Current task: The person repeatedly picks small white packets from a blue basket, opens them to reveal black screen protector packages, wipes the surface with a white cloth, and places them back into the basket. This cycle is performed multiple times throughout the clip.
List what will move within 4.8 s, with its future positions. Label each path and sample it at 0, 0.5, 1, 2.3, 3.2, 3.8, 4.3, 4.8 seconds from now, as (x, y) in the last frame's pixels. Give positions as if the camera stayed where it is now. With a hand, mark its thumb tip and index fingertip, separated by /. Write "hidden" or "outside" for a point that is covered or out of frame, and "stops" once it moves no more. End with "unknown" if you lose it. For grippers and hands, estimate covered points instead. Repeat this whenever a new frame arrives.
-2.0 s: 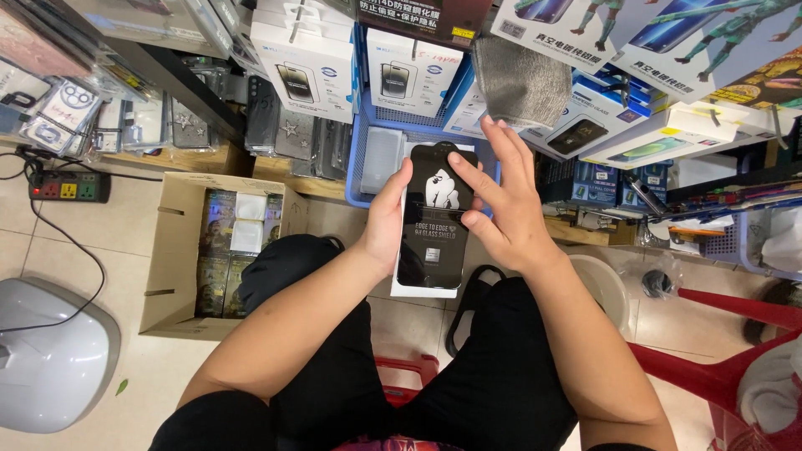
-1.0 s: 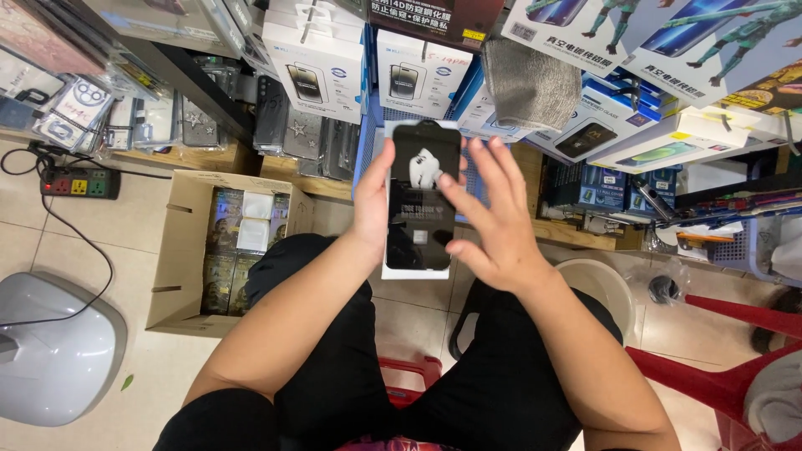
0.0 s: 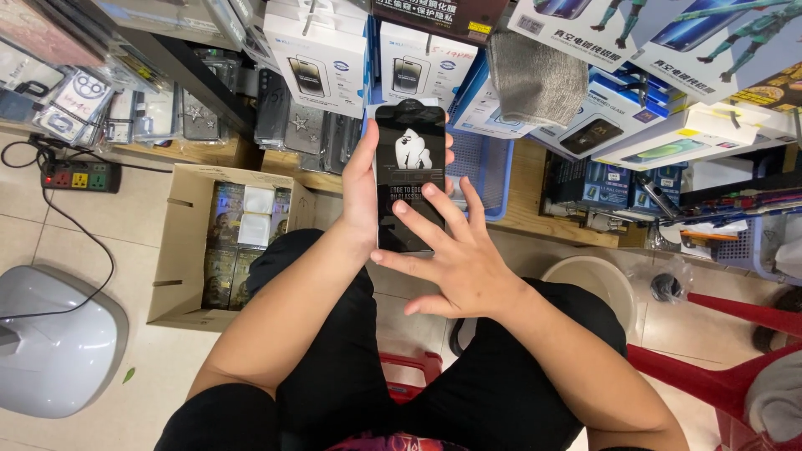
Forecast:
black screen protector with gorilla print: (410, 177) (440, 211) (432, 197) (417, 182) (453, 243) (447, 215) (448, 208) (406, 173)
white paper sleeve marked 6P: (435, 217) (435, 219) (428, 203) hidden (442, 239) (435, 220) (438, 214) (409, 184)
left hand: (373, 111)/(446, 125) (424, 146)/(471, 165) (406, 141)/(460, 152) (381, 120)/(455, 138) (438, 174)/(477, 181) (431, 167)/(472, 159) (422, 152)/(473, 163) (367, 119)/(428, 119)
right hand: (401, 320)/(372, 261) (460, 239)/(437, 179) (468, 242)/(458, 164) (402, 317)/(372, 261) (461, 244)/(450, 166) (477, 216)/(481, 141) (480, 211)/(486, 134) (464, 243)/(441, 171)

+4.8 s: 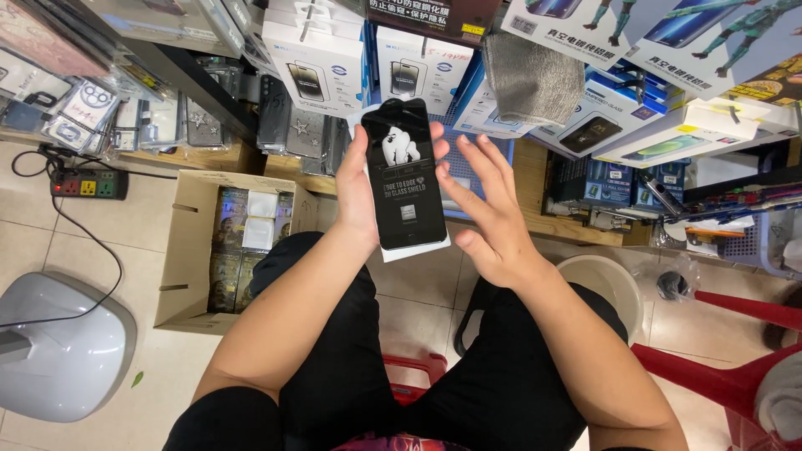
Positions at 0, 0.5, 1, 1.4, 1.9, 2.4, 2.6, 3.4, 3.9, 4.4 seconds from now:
black screen protector with gorilla print: (403, 174) (377, 152) (389, 160) (377, 157) (394, 159) (411, 170) (427, 189) (461, 207) (516, 196) (528, 205)
white paper sleeve marked 6P: (406, 185) (383, 169) (386, 180) (385, 175) (387, 183) (392, 190) (402, 191) (447, 186) (422, 192) (428, 197)
left hand: (363, 122)/(424, 120) (320, 114)/(358, 85) (328, 116)/(361, 92) (315, 117)/(358, 90) (333, 119)/(364, 100) (376, 124)/(385, 103) (423, 153)/(419, 107) (489, 237)/(464, 132) (442, 173)/(441, 120) (448, 177)/(453, 134)
right hand: (459, 242)/(436, 171) (452, 280)/(419, 210) (441, 283)/(413, 219) (457, 265)/(437, 194) (441, 279)/(423, 211) (444, 303)/(415, 241) (450, 289)/(420, 226) (490, 221)/(495, 143) (585, 162)/(500, 132) (613, 155)/(508, 167)

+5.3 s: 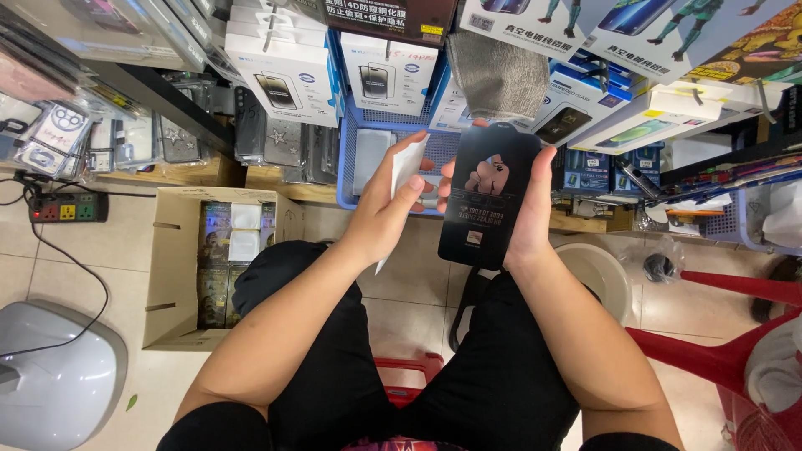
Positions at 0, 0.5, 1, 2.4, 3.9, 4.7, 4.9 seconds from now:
black screen protector with gorilla print: (489, 195) (488, 200) (489, 195) (510, 158) hidden hidden hidden
white paper sleeve marked 6P: (403, 194) (402, 195) (406, 199) (420, 203) (425, 217) (408, 189) (400, 188)
left hand: (418, 175)/(420, 136) (412, 172)/(421, 137) (405, 164)/(427, 155) (430, 181)/(437, 176) (440, 190)/(437, 173) (396, 153)/(396, 159) (366, 139)/(376, 165)
right hand: (559, 150)/(461, 134) (556, 159)/(466, 131) (561, 151)/(463, 140) (588, 136)/(560, 119) (440, 193)/(446, 161) (400, 246)/(403, 245) (400, 242)/(407, 251)

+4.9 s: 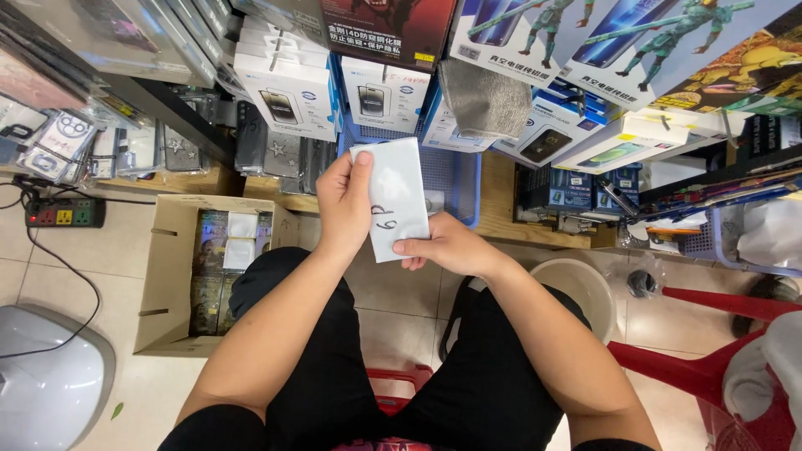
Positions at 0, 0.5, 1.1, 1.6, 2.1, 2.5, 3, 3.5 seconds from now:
white paper sleeve marked 6P: (393, 200) (406, 219) (451, 213) (412, 231) (383, 196) (407, 191) (366, 175) (365, 177)
left hand: (363, 155)/(372, 178) (382, 167)/(387, 199) (437, 273)/(436, 261) (428, 192)/(418, 213) (368, 141)/(373, 156) (347, 131)/(350, 131) (463, 255)/(465, 242) (480, 275)/(465, 268)
right hand: (392, 251)/(399, 260) (396, 231)/(392, 241) (480, 159)/(471, 186) (445, 185)/(438, 208) (391, 218)/(387, 220) (418, 200)/(415, 202) (374, 187)/(376, 182) (364, 181)/(382, 185)

